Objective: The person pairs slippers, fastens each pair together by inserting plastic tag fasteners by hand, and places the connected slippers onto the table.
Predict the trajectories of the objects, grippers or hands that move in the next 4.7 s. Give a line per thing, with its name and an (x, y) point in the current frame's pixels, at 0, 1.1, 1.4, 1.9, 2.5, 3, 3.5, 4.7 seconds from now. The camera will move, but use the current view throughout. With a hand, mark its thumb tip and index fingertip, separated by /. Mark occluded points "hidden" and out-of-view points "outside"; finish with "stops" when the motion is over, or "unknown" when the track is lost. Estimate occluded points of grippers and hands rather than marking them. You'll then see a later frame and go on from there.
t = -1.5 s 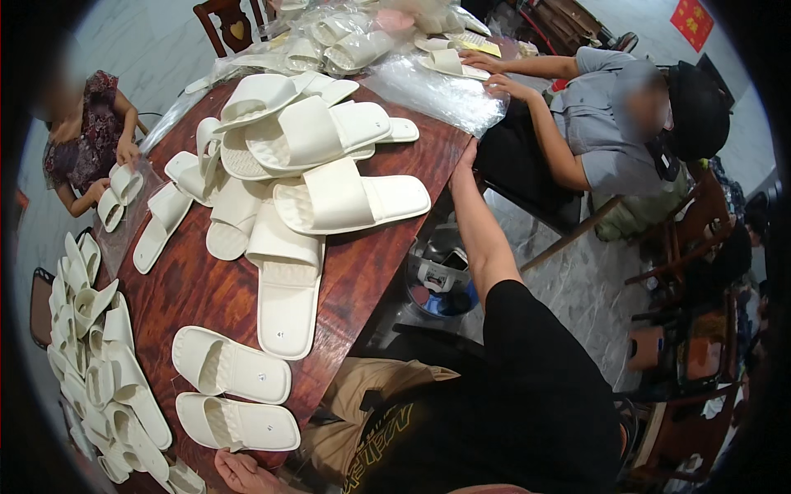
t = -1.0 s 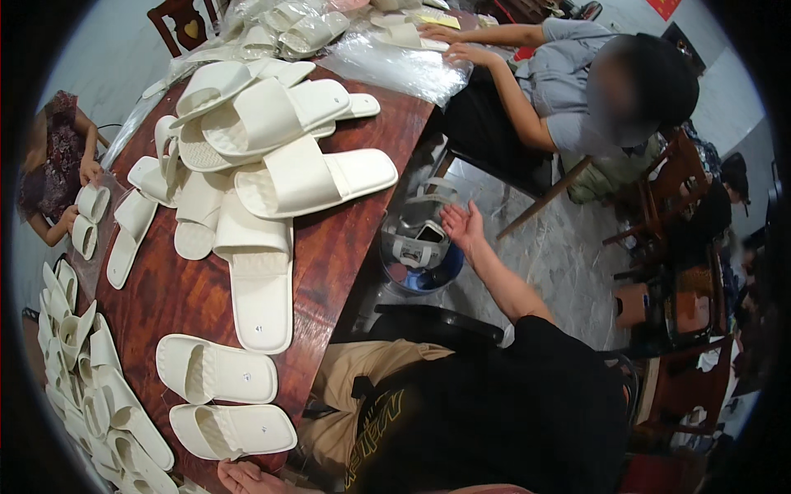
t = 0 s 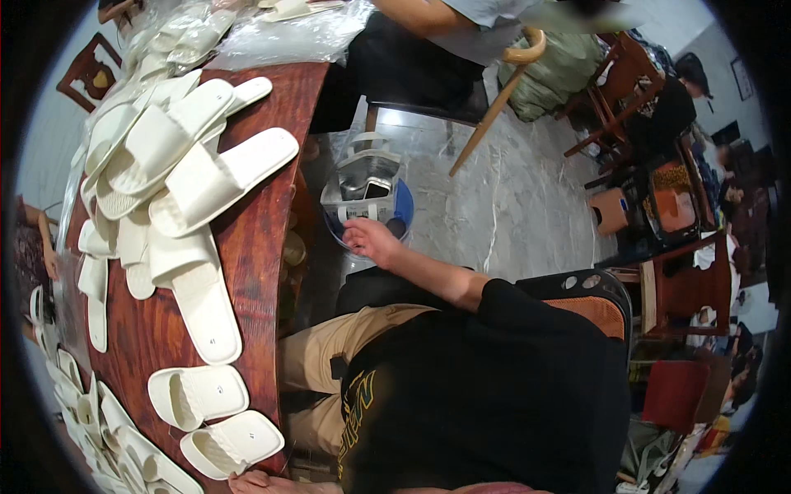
white slide slipper: (231, 445) (231, 445) (231, 445) (231, 445) (242, 429) (232, 462) stops
white slide slipper: (198, 394) (198, 394) (198, 394) (198, 394) (188, 394) (182, 407) stops
thin plastic tag fastener: hidden outside outside outside (178, 425) (177, 456) (196, 451) hidden
left hand: (242, 475)/(238, 474) outside outside outside (201, 428)/(189, 426) (182, 465)/(181, 450) (190, 459)/(175, 447) (230, 477)/(230, 474)
right hand: (353, 218)/(346, 226) (330, 373)/(326, 377) (337, 426)/(333, 432) (296, 373)/(284, 377) (214, 413)/(195, 403) (193, 452)/(174, 445) (230, 454)/(203, 445) (232, 462)/(243, 460)

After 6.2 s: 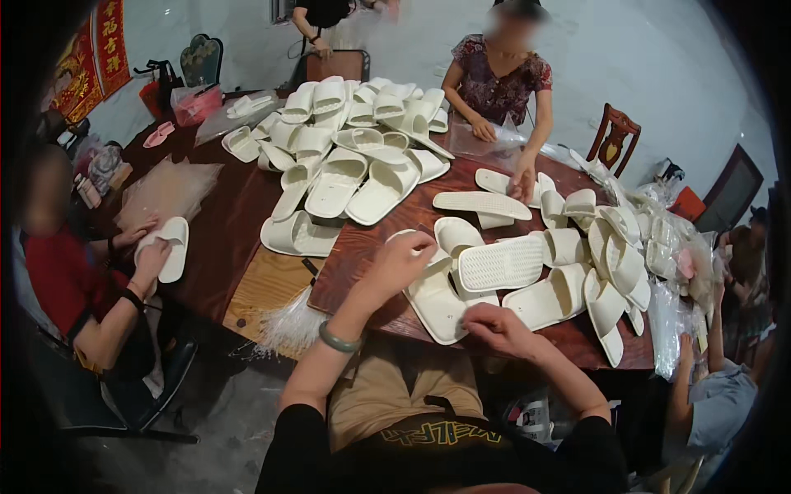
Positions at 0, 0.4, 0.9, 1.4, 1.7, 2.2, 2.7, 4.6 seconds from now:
white slide slipper: (430, 294) (430, 294) (430, 294) (430, 294) (430, 294) (423, 286) (424, 278) (437, 290)
white slide slipper: (462, 253) (462, 253) (462, 253) (462, 253) (462, 253) (464, 253) (467, 247) (471, 272)
white slide slipper: (501, 263) (506, 236) hidden hidden hidden hidden hidden hidden
thin plastic tag fastener: hidden hidden hidden (482, 297) (446, 264) (420, 229) hidden hidden
left hand: (433, 253)/(429, 248) (480, 264)/(483, 241) (412, 210)/(409, 214) (401, 211)/(400, 216) (390, 206)/(388, 221) (413, 232)/(393, 233) (403, 227)/(389, 232) (487, 223)/(484, 227)
right hand: (471, 328)/(467, 324) (489, 275)/(488, 268) (536, 224)/(533, 219) (491, 301)/(488, 296) (451, 268)/(451, 266) (439, 263)/(440, 262) (438, 261)/(439, 265) (498, 268)/(493, 259)

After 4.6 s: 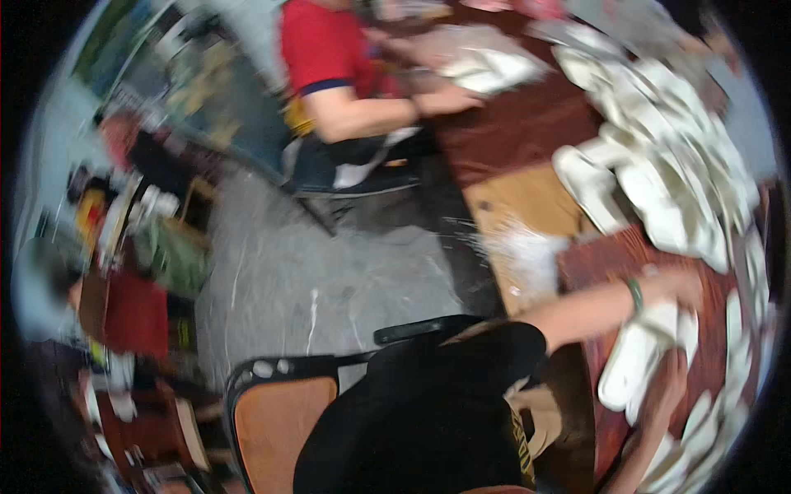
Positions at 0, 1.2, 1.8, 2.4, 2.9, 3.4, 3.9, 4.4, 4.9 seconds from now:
thin plastic tag fastener: hidden (704, 269) (689, 259) (688, 261) hidden hidden hidden hidden hidden
left hand: (697, 308)/(692, 308) (688, 235)/(689, 237) (685, 250)/(690, 249) (685, 259)/(687, 257) (686, 260)/(689, 254) (691, 268)/(690, 265) (689, 264)/(688, 263) (687, 268)/(686, 266) (688, 271)/(688, 268)
right hand: (670, 359)/(674, 346) (700, 279)/(695, 269) (690, 275)/(686, 268) (688, 274)/(688, 264) (697, 274)/(696, 265) (700, 274)/(701, 263) (693, 276)/(692, 265) stops

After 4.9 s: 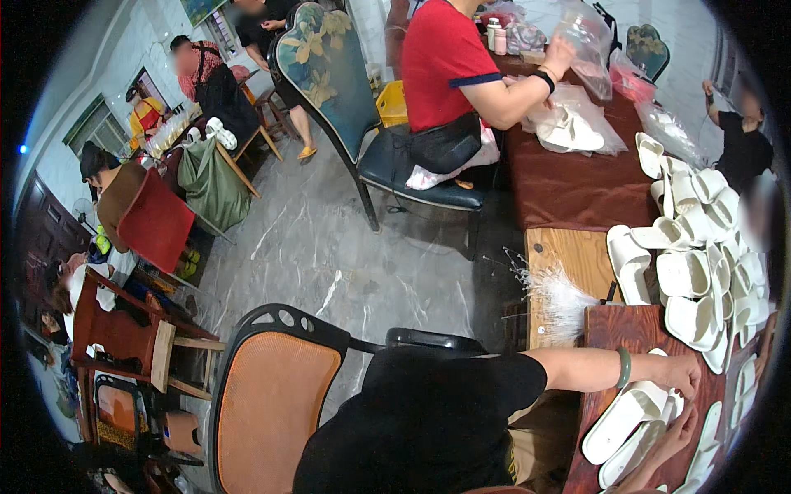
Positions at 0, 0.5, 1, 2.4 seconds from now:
left hand: (688, 398)/(688, 396) (716, 341)/(714, 343) (708, 438)/(709, 436) (698, 389)/(693, 388)
right hand: (691, 407)/(689, 401) (696, 398)/(700, 393) (679, 391)/(689, 380) (651, 386)/(644, 383)

